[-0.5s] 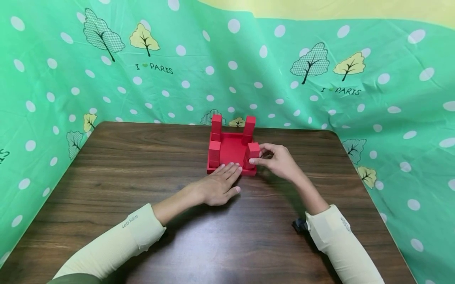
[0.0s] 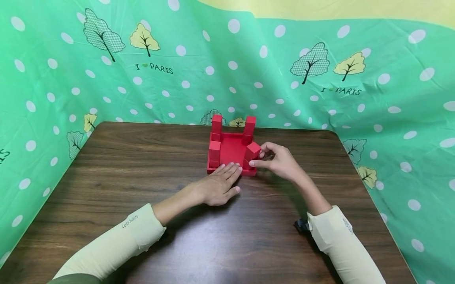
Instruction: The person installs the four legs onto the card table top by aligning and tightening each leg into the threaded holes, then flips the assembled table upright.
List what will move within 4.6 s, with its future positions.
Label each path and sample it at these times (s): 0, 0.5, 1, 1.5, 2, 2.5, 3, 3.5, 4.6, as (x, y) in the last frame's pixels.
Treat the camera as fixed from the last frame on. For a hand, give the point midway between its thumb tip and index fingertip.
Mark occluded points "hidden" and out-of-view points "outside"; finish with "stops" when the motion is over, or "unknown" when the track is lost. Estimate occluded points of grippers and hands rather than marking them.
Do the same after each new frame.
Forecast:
red square table leg: (251, 155) (252, 155) (252, 155) (251, 155) (252, 155) (252, 156) (253, 155) (252, 151) (254, 138)
right hand: (262, 159) (254, 154) (253, 156) (255, 156) (259, 156) (258, 164) (259, 166) (261, 163) (265, 155)

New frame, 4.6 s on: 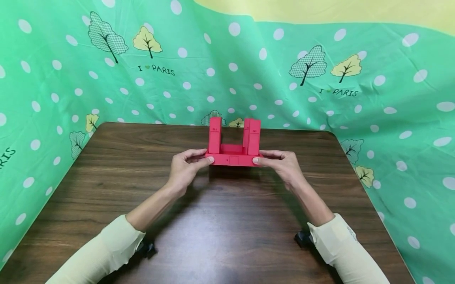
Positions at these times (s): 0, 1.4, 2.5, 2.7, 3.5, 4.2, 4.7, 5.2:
red miniature table: (233, 153) (234, 155) (234, 156) (234, 156) (233, 156) (234, 152) (236, 149) (237, 143)
red square table leg: (254, 138) (252, 128) (252, 128) (252, 128) (252, 128) (252, 123) hidden hidden
left hand: (217, 155) (217, 144) (213, 140) (211, 146) (218, 163) (219, 155) (222, 146) (223, 138)
right hand: (265, 155) (268, 147) (269, 148) (271, 153) (261, 163) (261, 156) (264, 148) (266, 136)

